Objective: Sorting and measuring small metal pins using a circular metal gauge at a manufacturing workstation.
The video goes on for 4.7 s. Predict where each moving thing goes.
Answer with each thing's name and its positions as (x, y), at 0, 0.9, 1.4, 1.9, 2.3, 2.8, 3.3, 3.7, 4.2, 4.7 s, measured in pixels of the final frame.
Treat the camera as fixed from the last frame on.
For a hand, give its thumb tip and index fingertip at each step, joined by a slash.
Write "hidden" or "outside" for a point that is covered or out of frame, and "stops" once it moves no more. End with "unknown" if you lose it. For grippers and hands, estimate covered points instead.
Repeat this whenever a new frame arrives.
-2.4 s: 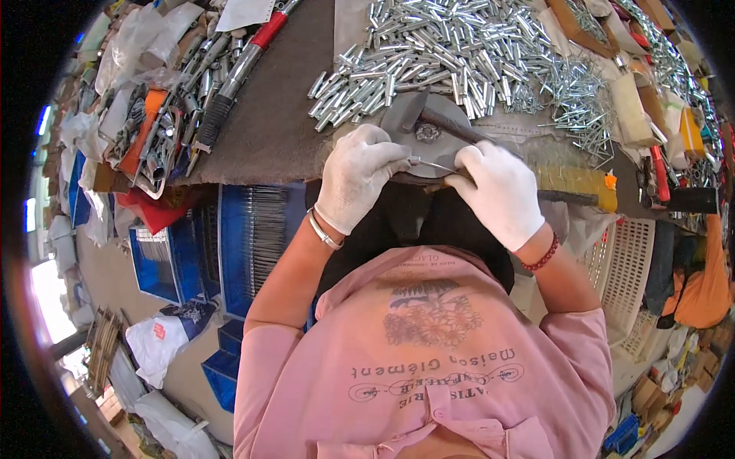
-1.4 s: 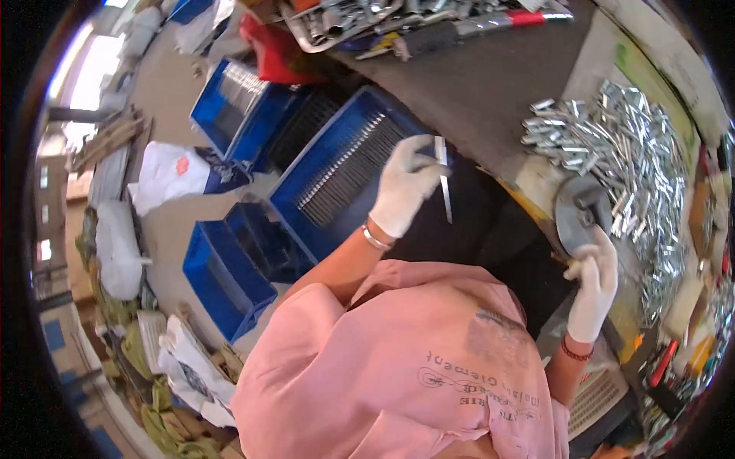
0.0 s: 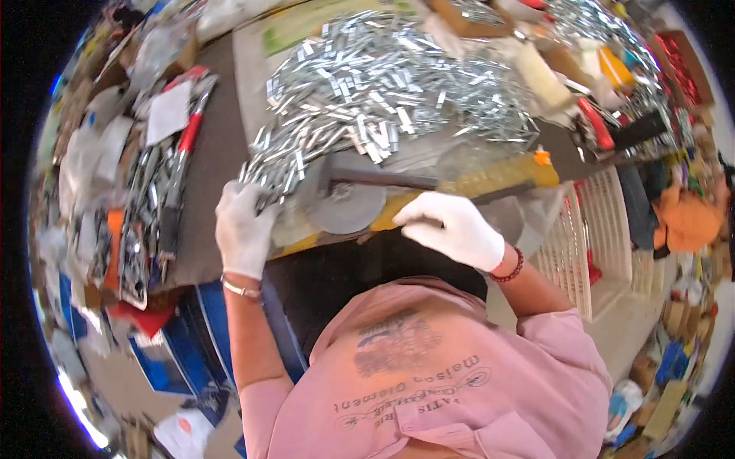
hammer with dark handle: (365, 177) (365, 177) (365, 177) (365, 177) (365, 177) (365, 177) (365, 177) (365, 177) (366, 170) (386, 206)
thin metal rod: hidden hidden (360, 210) (360, 211) (374, 206) (376, 205) (376, 206) (376, 206) (376, 206) hidden
left hand: (273, 205)/(267, 198) (339, 218)/(336, 212) (340, 223)/(336, 215) (342, 224)/(340, 216) (338, 226)/(336, 222) (339, 228)/(337, 222) (343, 226)/(340, 222) (343, 222)/(340, 217) stops
right hand: (412, 227)/(404, 217) (433, 183)/(421, 177) (375, 207)/(375, 208) (369, 205)/(368, 207) (435, 145)/(432, 142) (437, 130)/(437, 129) (364, 207)/(363, 205) (359, 213)/(355, 211) (400, 179)/(389, 163) (427, 218)/(400, 199)

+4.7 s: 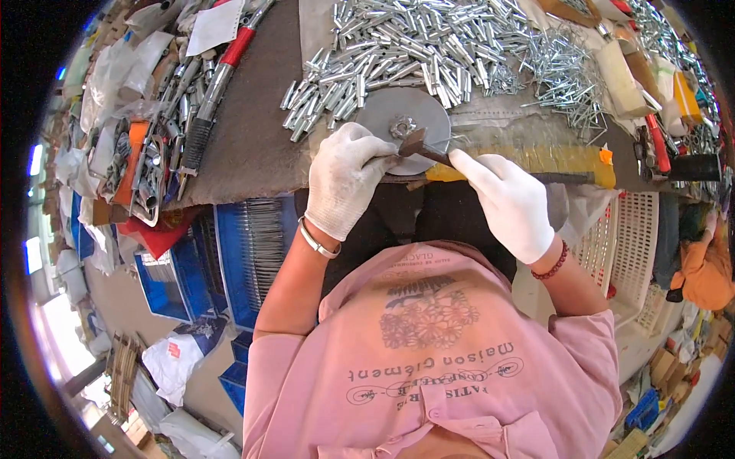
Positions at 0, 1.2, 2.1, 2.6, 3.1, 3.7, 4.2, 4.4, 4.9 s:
hammer with dark handle: (442, 157) (437, 122) stops
short silver metal socket: (394, 157) (389, 157) (262, 241) hidden hidden hidden hidden hidden hidden
left hand: (391, 162)/(389, 155) (384, 188)/(376, 153) (267, 240)/(259, 242) (248, 240)/(241, 246) (333, 121)/(322, 102) (330, 131)/(331, 121) (334, 131)/(332, 120) (344, 138)/(344, 129) (348, 133)/(346, 126)
right hand: (483, 181)/(460, 153) (416, 215)/(413, 206) (455, 148)/(438, 124) (436, 161)/(419, 144) (425, 167)/(413, 151) (406, 177)/(396, 165) (588, 135)/(605, 125) (593, 150)/(607, 134) (599, 134)/(615, 128)

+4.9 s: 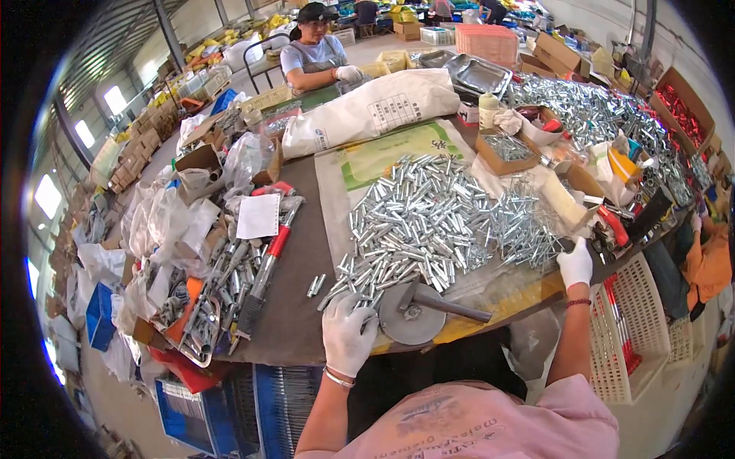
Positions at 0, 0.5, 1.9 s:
short silver metal socket: hidden (371, 322) (402, 333)
left hand: (372, 319)/(371, 315) (376, 323)/(372, 318) (396, 341)/(394, 334)
right hand: (563, 253)/(575, 239) (476, 276)/(472, 268) (430, 329)/(431, 331)

